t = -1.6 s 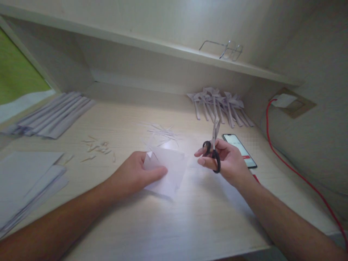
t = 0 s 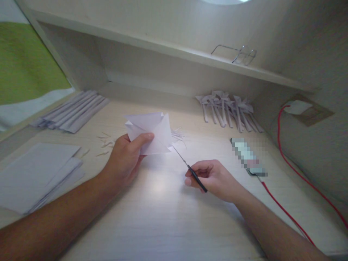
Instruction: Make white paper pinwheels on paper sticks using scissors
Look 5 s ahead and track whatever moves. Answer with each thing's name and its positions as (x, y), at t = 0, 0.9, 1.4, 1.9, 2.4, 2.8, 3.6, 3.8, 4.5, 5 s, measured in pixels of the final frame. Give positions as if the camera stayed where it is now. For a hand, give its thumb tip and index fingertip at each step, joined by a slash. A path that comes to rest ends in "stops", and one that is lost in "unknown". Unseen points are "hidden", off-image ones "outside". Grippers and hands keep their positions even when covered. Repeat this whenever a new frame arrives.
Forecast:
white paper square (pinwheel head): (151, 134) (151, 134) (152, 134) (156, 135) (175, 172) (175, 170) (156, 140) (153, 137) (154, 138) (170, 162)
black-handled scissors: (190, 170) (189, 170) (189, 170) (196, 163) (205, 154) (203, 158) (194, 163) (192, 170) (191, 171) (216, 147)
left hand: (157, 134)/(156, 132) (159, 135)/(157, 130) (160, 135)/(157, 130) (159, 137)/(159, 137) (174, 171)/(170, 176) (177, 168)/(175, 164) (163, 139)/(165, 133) (159, 136)/(161, 126) (160, 138)/(162, 126) (174, 162)/(169, 166)
right hand: (184, 185)/(186, 182) (181, 185)/(187, 185) (181, 184)/(188, 185) (188, 175)/(197, 176) (192, 167)/(195, 169) (189, 171)/(195, 174) (186, 177)/(189, 177) (185, 185)/(190, 188) (185, 186)/(195, 191) (198, 159)/(201, 156)

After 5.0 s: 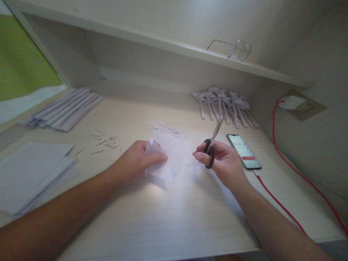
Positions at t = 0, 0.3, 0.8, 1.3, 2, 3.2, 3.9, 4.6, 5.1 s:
white paper square (pinwheel head): (166, 159) (173, 172) (170, 150) (157, 140) (148, 133) (150, 134) (159, 143) (164, 152) (147, 144)
black-handled scissors: (212, 143) (199, 153) (200, 151) (194, 155) (186, 169) (193, 154) (205, 152) (203, 152) (201, 152)
left hand: (169, 159)/(165, 163) (172, 174)/(165, 178) (174, 157)/(174, 159) (164, 141)/(164, 140) (156, 133)/(156, 129) (158, 134)/(157, 133) (165, 144)/(163, 145) (166, 153)/(165, 157) (148, 146)/(146, 152)
right hand: (193, 155)/(196, 152) (187, 168)/(191, 169) (185, 162)/(189, 164) (183, 168)/(188, 172) (181, 185)/(194, 186) (190, 167)/(200, 171) (213, 158)/(213, 161) (213, 156)/(211, 156) (210, 154)/(210, 158)

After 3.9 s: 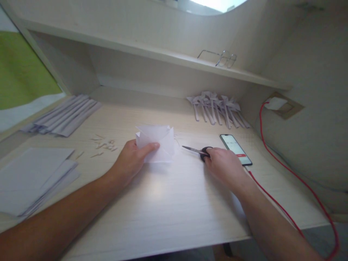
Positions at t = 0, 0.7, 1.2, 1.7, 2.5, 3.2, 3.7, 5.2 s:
white paper square (pinwheel head): (157, 144) (162, 151) (146, 145) (100, 131) (7, 103) outside outside (58, 113)
rolled white paper stick: hidden hidden hidden hidden hidden (82, 121) (72, 126) (174, 167)
left hand: (162, 143)/(160, 146) (163, 152)/(162, 155) (147, 147)/(144, 152) unknown
right hand: (207, 156)/(208, 159) (207, 154)/(206, 155) (205, 153)/(205, 157) (132, 133)/(129, 136) (87, 119)/(82, 121) (89, 120)/(84, 119) (70, 116)/(68, 118) (133, 152)/(129, 152)

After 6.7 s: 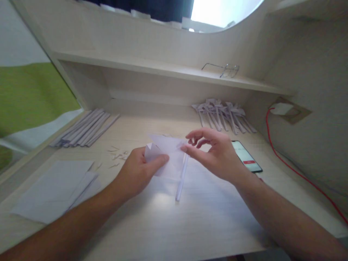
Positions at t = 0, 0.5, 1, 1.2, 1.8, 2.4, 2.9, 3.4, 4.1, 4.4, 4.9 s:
white paper square (pinwheel head): (166, 156) (173, 178) (175, 191) (176, 191) (179, 198) (181, 199) (181, 200) (179, 201) (175, 199) (174, 194) (172, 196)
small toothpick piece: (186, 143) (188, 161) (181, 173) (181, 172) (178, 176) (180, 176) (180, 177) (181, 175) (181, 173) (183, 167) (181, 171)
left hand: (169, 157)/(168, 160) (170, 161)/(168, 145) (176, 173)/(178, 178) (178, 173)/(178, 177) (176, 177)/(179, 180) (177, 177)/(179, 181) (178, 178)/(180, 181) (177, 175)/(178, 179) (176, 174)/(178, 177) (176, 171)/(176, 175) (175, 172)/(177, 174)
right hand: (183, 147)/(187, 140) (190, 165)/(188, 170) (183, 175)/(182, 175) (186, 175)/(183, 175) (182, 178)/(181, 181) (183, 178)/(183, 181) (184, 178)/(183, 182) (185, 177)/(184, 182) (185, 176)/(182, 179) (186, 171)/(183, 162) (184, 175)/(181, 177)

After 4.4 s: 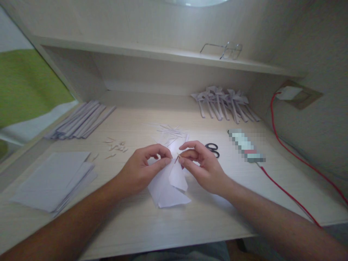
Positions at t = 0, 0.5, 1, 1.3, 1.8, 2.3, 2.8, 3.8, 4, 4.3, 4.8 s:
small toothpick piece: (179, 156) (177, 160) (174, 163) (173, 164) (173, 164) (174, 164) (175, 162) (174, 164) (174, 165) (175, 161) (174, 162)
right hand: (181, 159)/(179, 151) (180, 163)/(176, 165) (179, 165)/(175, 167) (178, 167)/(174, 168) (179, 166)/(174, 168) (179, 166)/(175, 168) (179, 166)/(175, 167) (179, 167)/(175, 168) (179, 167)/(174, 168) (178, 164)/(178, 164) (178, 164)/(178, 167)

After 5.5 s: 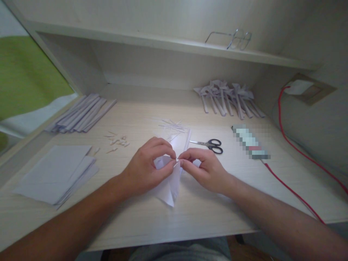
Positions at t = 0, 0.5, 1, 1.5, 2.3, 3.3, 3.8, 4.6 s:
white paper square (pinwheel head): (170, 180) (171, 178) (167, 159) (163, 162) (166, 155) (173, 152) stops
left hand: (173, 161)/(177, 161) (174, 161)/(177, 161) (160, 148)/(165, 142) (164, 146)/(162, 142) (164, 144)/(165, 142) (172, 155)/(176, 152) (172, 156)/(176, 153) (168, 159)/(177, 154)
right hand: (181, 162)/(178, 166) (180, 165)/(179, 158) (184, 159)/(183, 158) (185, 166)/(183, 168) (181, 160)/(179, 159) (184, 161)/(180, 158) (185, 161)/(179, 159) (182, 163)/(178, 162)

